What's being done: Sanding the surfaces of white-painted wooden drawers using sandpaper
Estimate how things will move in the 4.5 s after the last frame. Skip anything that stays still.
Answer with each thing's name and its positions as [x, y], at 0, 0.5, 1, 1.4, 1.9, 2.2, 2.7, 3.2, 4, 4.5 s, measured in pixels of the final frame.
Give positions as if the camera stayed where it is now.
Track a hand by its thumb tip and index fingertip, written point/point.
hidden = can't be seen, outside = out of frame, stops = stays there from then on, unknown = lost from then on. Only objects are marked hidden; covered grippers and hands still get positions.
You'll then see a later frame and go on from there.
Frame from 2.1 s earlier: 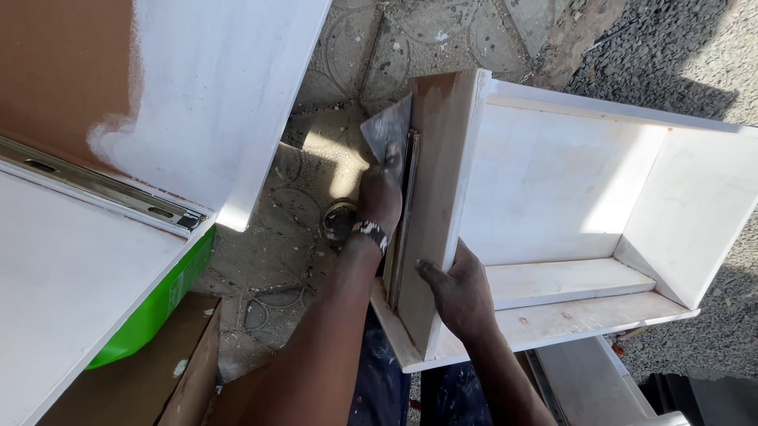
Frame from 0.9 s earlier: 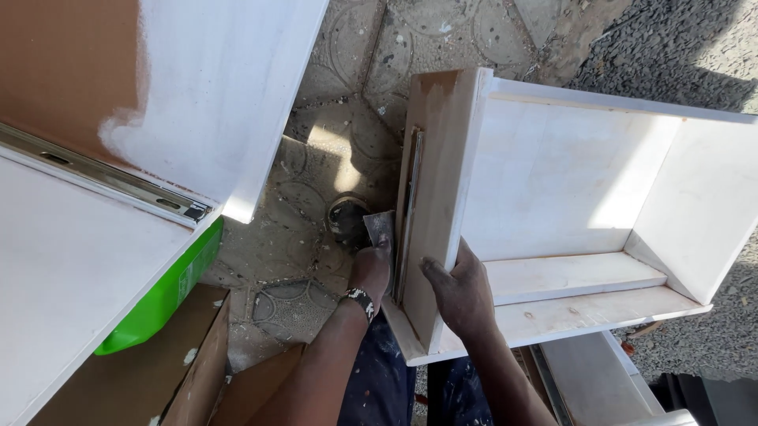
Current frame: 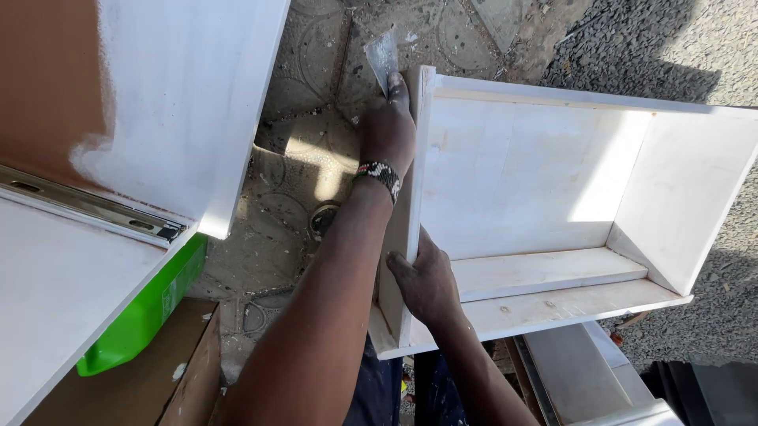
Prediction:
white-painted wooden drawer: [545, 201] [562, 194] [561, 194] [562, 198] [546, 200] [527, 197] [528, 204] [506, 225] [496, 212] [511, 217]
folded gray sandpaper: [383, 62] [447, 271] [538, 286] [531, 308] [512, 305] [512, 299] [458, 310] [419, 348] [368, 281] [404, 317]
left hand: [403, 93]/[409, 118] [426, 275]/[424, 320] [459, 323]/[438, 310] [375, 272]/[385, 280] [355, 273]/[383, 271] [365, 278]/[384, 282] [380, 325]/[386, 314] [357, 354]/[367, 303] [351, 307]/[368, 289] [386, 337]/[399, 320]
right hand: [388, 256]/[399, 250] [508, 260]/[451, 246] [558, 314]/[542, 294] [520, 323]/[506, 305] [515, 322]/[485, 298] [514, 315]/[492, 292] [463, 322]/[440, 299] [432, 352]/[418, 350] [399, 268]/[404, 249] [476, 284]/[435, 273]

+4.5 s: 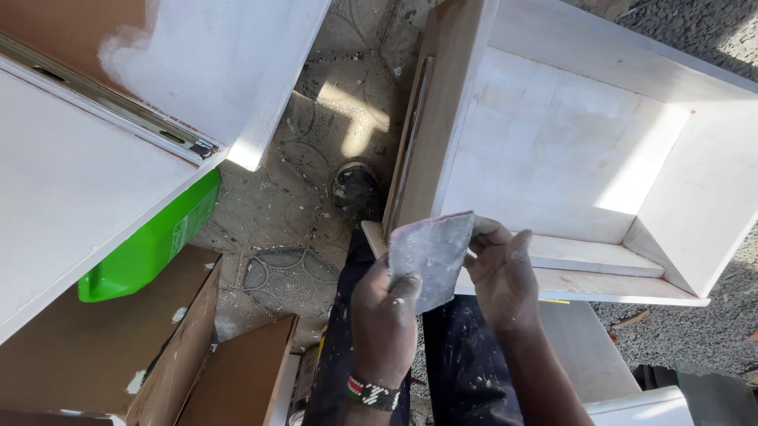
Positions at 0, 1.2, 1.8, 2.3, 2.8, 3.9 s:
white-painted wooden drawer: [568, 160] [595, 188] [589, 181] [595, 175] [598, 175] [589, 177]
folded gray sandpaper: [429, 260] [432, 173] [444, 198] [469, 96] [447, 157] [433, 171]
left hand: [406, 279]/[421, 264] [433, 120]/[416, 110] [429, 117]/[420, 107] [442, 115]/[426, 99] [443, 118]/[439, 114] [424, 98]/[422, 121]
right hand: [516, 232]/[467, 219] [450, 182]/[432, 151] [452, 203]/[433, 201] [485, 101]/[437, 93] [465, 108]/[402, 139] [438, 163]/[381, 166]

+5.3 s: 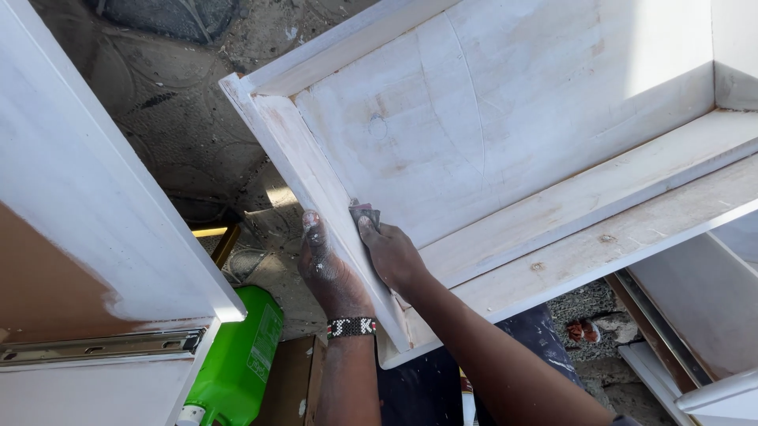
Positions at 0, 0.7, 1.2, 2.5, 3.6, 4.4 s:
white-painted wooden drawer: [521, 140] [520, 125] [527, 133] [534, 148] [527, 141] [517, 137]
folded gray sandpaper: [365, 220] [368, 246] [353, 203] [317, 129] [292, 123] [284, 110]
left hand: [320, 212]/[329, 203] [310, 205]/[330, 201] [305, 220]/[341, 217] [312, 227]/[340, 219] [329, 217]/[319, 205] [329, 207]/[328, 191]
right hand: [361, 219]/[356, 243] [346, 241]/[343, 257] [356, 215]/[337, 236] [319, 143]/[304, 162] [296, 128]/[281, 151] [294, 119]/[285, 128]

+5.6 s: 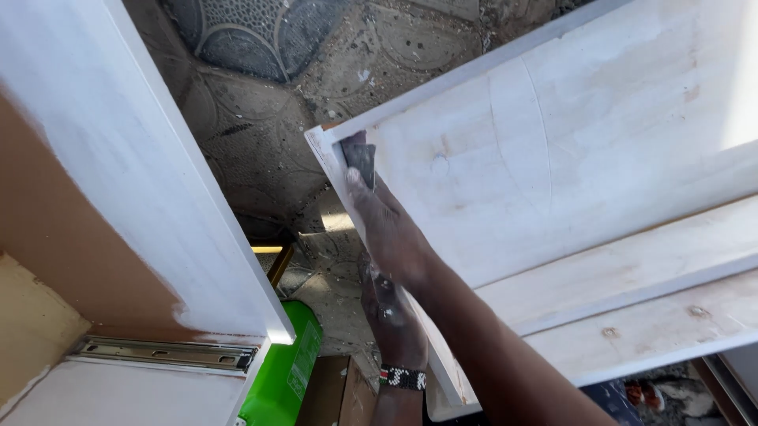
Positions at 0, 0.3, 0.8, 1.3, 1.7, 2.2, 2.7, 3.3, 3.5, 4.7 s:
white-painted wooden drawer: [592, 189] [591, 182] [585, 168] [579, 174] [573, 168] [573, 169] [574, 172] [590, 173] [592, 163] [598, 157]
folded gray sandpaper: [359, 161] [341, 152] [345, 145] [352, 174] [389, 173] [431, 274] [373, 154] [404, 218] [384, 184] [458, 303]
left hand: [374, 259]/[398, 251] [385, 262]/[404, 253] [375, 254]/[389, 236] [393, 261]/[398, 237] [391, 253]/[394, 225] [400, 241]/[402, 226] [382, 243]/[391, 225] [374, 249]/[388, 229] [380, 244]/[387, 222] [478, 348]/[446, 316]
right hand: [356, 172]/[350, 160] [347, 157]/[341, 195] [323, 162]/[330, 141] [354, 179]/[366, 224] [395, 200]/[385, 195] [428, 263]/[406, 269] [368, 172]/[369, 191] [389, 219]/[386, 220] [380, 204]/[382, 203] [463, 303]/[455, 333]

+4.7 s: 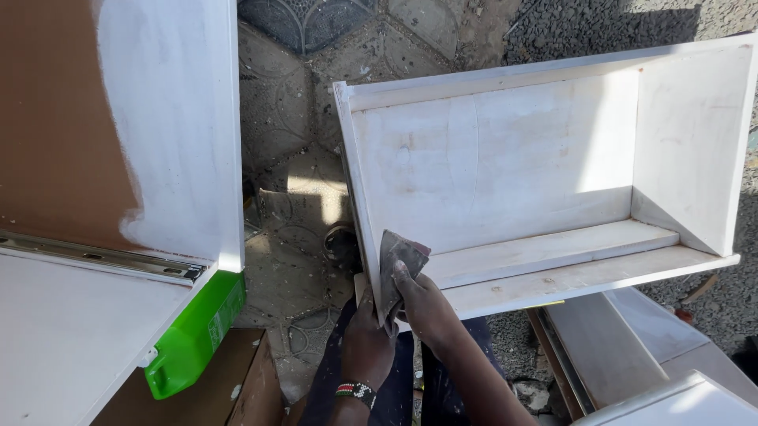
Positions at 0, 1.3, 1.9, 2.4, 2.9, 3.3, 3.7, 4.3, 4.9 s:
white-painted wooden drawer: [521, 183] [506, 159] [506, 157] [507, 157] [512, 165] [528, 164] [529, 165] [520, 161] [516, 158]
folded gray sandpaper: [400, 266] [409, 257] [406, 255] [416, 264] [531, 249] [546, 257] [547, 281] [516, 273] [446, 291]
left hand: [399, 320]/[377, 291] [370, 274]/[387, 275] [374, 270]/[382, 272] [376, 273]/[382, 273] [379, 269]/[381, 258] [466, 307]/[436, 282] [475, 309]/[444, 293] [388, 286]/[394, 278] [388, 288]/[396, 279]
right hand: [406, 264]/[390, 293] [411, 294]/[397, 291] [404, 257]/[400, 283] [414, 268]/[409, 299] [528, 259]/[519, 267] [581, 288]/[551, 245] [543, 302]/[531, 276] [491, 278]/[486, 278] [423, 310]/[420, 302]

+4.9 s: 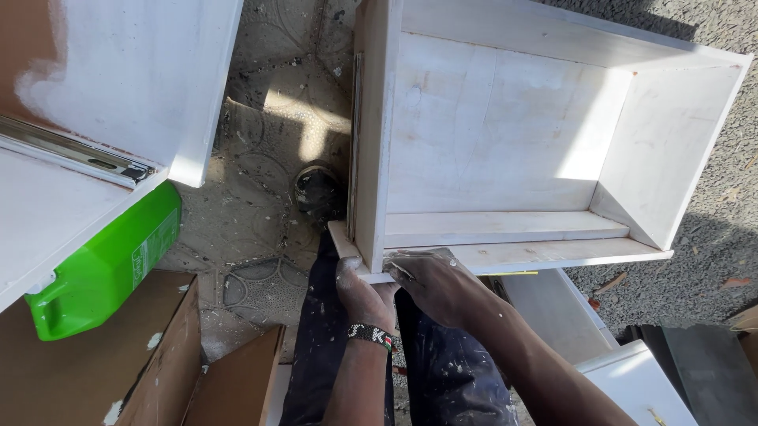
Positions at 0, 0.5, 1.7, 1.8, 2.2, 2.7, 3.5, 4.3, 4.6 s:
white-painted wooden drawer: [527, 140] [510, 135] [508, 133] [510, 127] [514, 137] [510, 134] [520, 133] [520, 146] [516, 149]
folded gray sandpaper: [424, 263] [422, 267] [423, 259] [420, 256] [505, 263] [426, 259] [436, 256] [455, 270] [577, 270]
left hand: [357, 250]/[364, 242] [347, 251]/[354, 238] [344, 259]/[356, 247] [343, 258]/[355, 244] [340, 248]/[353, 244] [344, 248]/[355, 244] [352, 257]/[353, 250] [367, 275]/[352, 240] [419, 283]/[408, 248]
right hand: [398, 279]/[391, 271] [396, 263]/[394, 268] [389, 280]/[373, 262] [397, 284]/[367, 260] [457, 270]/[442, 253] [397, 276]/[388, 260] [413, 275]/[404, 265] [413, 277]/[412, 248] [535, 258]/[517, 245]

